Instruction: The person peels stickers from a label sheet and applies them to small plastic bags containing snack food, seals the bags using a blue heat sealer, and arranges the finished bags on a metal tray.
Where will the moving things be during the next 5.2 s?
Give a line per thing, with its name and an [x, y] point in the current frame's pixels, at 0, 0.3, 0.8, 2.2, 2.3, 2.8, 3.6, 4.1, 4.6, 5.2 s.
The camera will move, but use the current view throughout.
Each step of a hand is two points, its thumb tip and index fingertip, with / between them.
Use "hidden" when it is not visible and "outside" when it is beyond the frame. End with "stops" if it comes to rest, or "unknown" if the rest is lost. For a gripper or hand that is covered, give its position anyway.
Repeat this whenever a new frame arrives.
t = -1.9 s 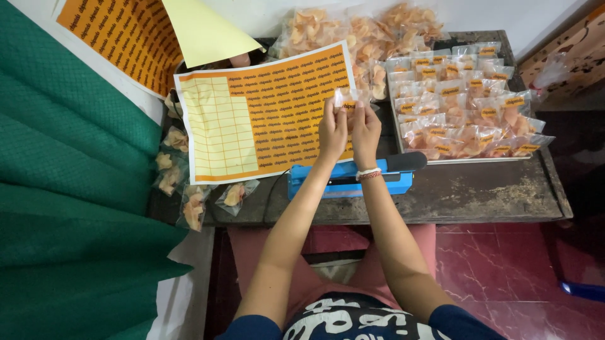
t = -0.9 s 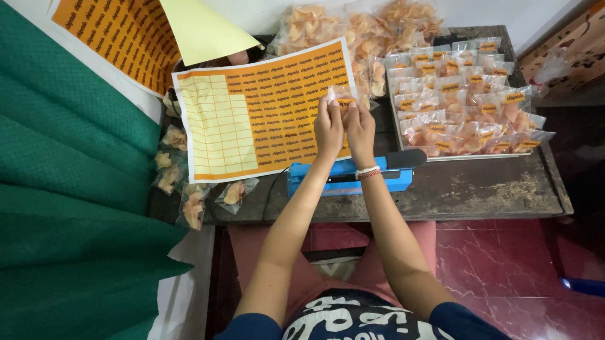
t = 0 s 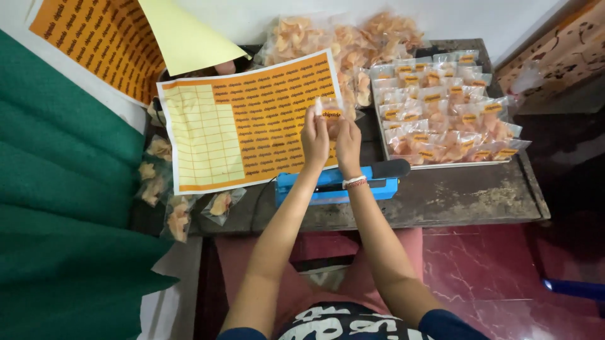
orange label sheet, partly peeled: [251, 125] [251, 125] [251, 125] [251, 125] [251, 125] [255, 121] [277, 99] [296, 96] stops
small clear snack bag: [330, 116] [332, 121] [492, 52] [466, 87] stops
left hand: [319, 115]/[322, 106] [319, 117]/[332, 106] [326, 114]/[333, 108] [333, 115]/[340, 118] [333, 115]/[340, 117] [329, 113]/[337, 116] [257, 69]/[234, 46] [228, 93]/[218, 85] [232, 98]/[221, 87] [237, 98]/[228, 66]
right hand: [343, 117]/[329, 125] [325, 116]/[331, 119] [493, 56]/[500, 54] [414, 52]/[404, 50] [369, 67]/[364, 66] [327, 89]/[342, 64] [361, 55]/[358, 55] [386, 54]/[384, 52] [266, 93]/[260, 94] [243, 103]/[250, 96]

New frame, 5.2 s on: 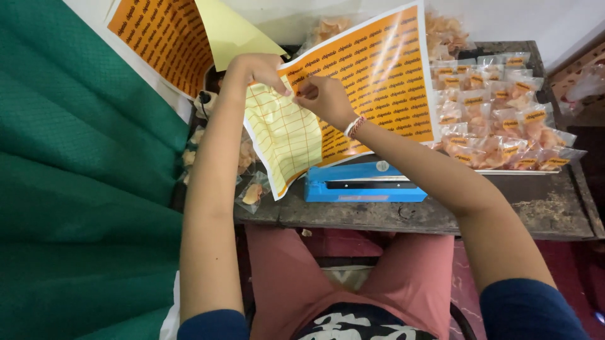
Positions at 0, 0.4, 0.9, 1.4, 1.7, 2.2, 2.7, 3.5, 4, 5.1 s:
orange label sheet, partly peeled: [342, 98] [329, 99] [328, 99] [318, 82] [306, 74] [281, 80] [293, 123] stops
small clear snack bag: [409, 87] [409, 87] [409, 87] [409, 87] [409, 87] [409, 87] [409, 87] [409, 69] [357, 122] [367, 136]
small orange sticker: [301, 95] [305, 93] [312, 87] [349, 90] [381, 113] [443, 140] [448, 166] [440, 180] [401, 119] [375, 115]
left hand: [289, 95]/[281, 65] [294, 94]/[286, 65] [287, 91]/[286, 83] [284, 65]/[264, 46] [268, 32]/[255, 12] [219, 36]/[229, 39] [359, 75]/[360, 73] [395, 68]/[393, 66] [337, 90]/[364, 103] [366, 116]/[370, 110]
right hand: [293, 100]/[300, 94] [299, 96]/[299, 92] [309, 88]/[309, 91] [357, 87]/[347, 84] [389, 108]/[379, 108] [462, 134]/[456, 139] [452, 172]/[449, 171] [449, 184]/[448, 176] [410, 122]/[409, 117] [380, 118]/[382, 110]

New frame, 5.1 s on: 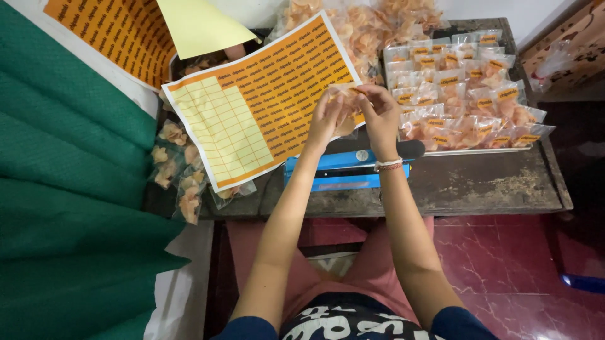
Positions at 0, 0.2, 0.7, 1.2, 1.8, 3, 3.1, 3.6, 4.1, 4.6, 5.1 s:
small clear snack bag: [344, 110] [338, 112] [337, 113] [343, 115] [340, 117] [340, 117] stops
small orange sticker: [354, 91] [347, 91] [344, 96] stops
right hand: [358, 94]/[360, 86] [354, 91]/[353, 85] [348, 92]/[346, 90] [340, 95]/[345, 89] [336, 97]/[346, 87] [340, 100]/[354, 81] [341, 100]/[354, 82] [350, 92]/[351, 83] [367, 89]/[366, 85] [335, 101]/[349, 112] [344, 98]/[348, 112]

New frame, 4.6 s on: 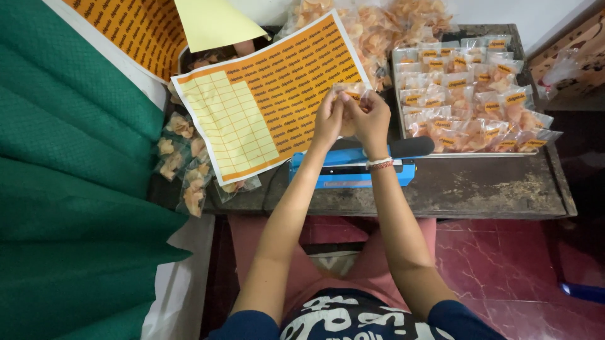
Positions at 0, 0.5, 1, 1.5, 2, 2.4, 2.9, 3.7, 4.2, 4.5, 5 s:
left hand: [344, 91]/[350, 84] [347, 91]/[353, 87] [344, 87]/[353, 84] [357, 95]/[352, 84] [353, 90]/[354, 85] [343, 89]/[347, 84] [338, 86]/[351, 88] [339, 88]/[341, 81] [355, 98]/[349, 90] [353, 95]/[352, 90] [341, 89]/[347, 82]
right hand: [343, 99]/[356, 109] [352, 96]/[355, 110] [362, 91]/[353, 107] [368, 93]/[356, 111] [357, 93]/[350, 105] [359, 93]/[349, 103] [362, 93]/[349, 103] [355, 93]/[346, 109] [361, 94]/[350, 110] stops

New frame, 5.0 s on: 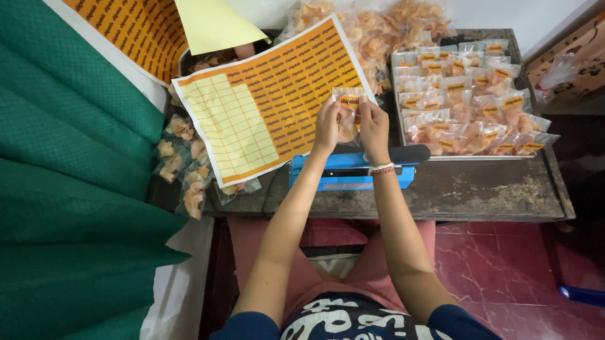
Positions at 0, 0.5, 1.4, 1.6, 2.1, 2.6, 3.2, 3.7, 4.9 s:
left hand: [341, 92]/[347, 85] [345, 96]/[348, 90] [343, 99]/[348, 97] [340, 94]/[347, 106] [353, 101]/[350, 96] [347, 98]/[351, 101] [350, 101]/[347, 98] [349, 102]/[351, 105] [349, 100]/[348, 99]
right hand: [364, 99]/[353, 116] [355, 100]/[349, 117] [355, 104]/[346, 117] [359, 108]/[352, 120] [359, 106]/[349, 116] [356, 103]/[351, 123] [353, 106]/[350, 122] [356, 115]/[350, 125] [354, 107]/[350, 126]

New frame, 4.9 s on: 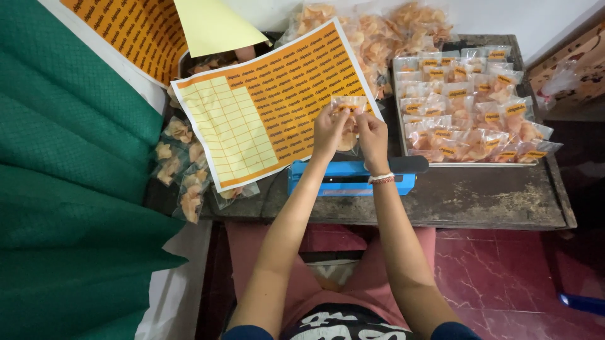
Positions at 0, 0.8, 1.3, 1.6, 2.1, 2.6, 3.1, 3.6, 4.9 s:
small clear snack bag: [348, 123] [349, 123] [356, 120] [370, 110] [436, 56] [428, 60] [420, 62] [417, 72] [409, 66]
small orange sticker: [348, 108] [350, 110] [356, 110] [368, 99] [437, 47] [428, 53] [422, 55] [418, 68] hidden
left hand: [351, 106]/[350, 106] [341, 112]/[343, 127] [346, 113]/[347, 100] [355, 112]/[358, 93] [364, 116]/[368, 104] [365, 121]/[368, 117] [363, 123]/[368, 121] stops
right hand: [356, 113]/[352, 133] [361, 119]/[357, 132] [360, 102]/[356, 109] [365, 98]/[373, 97] [447, 47]/[440, 39] [436, 48]/[429, 48] [433, 54]/[423, 51] [425, 66]/[418, 64] [362, 90]/[374, 84]

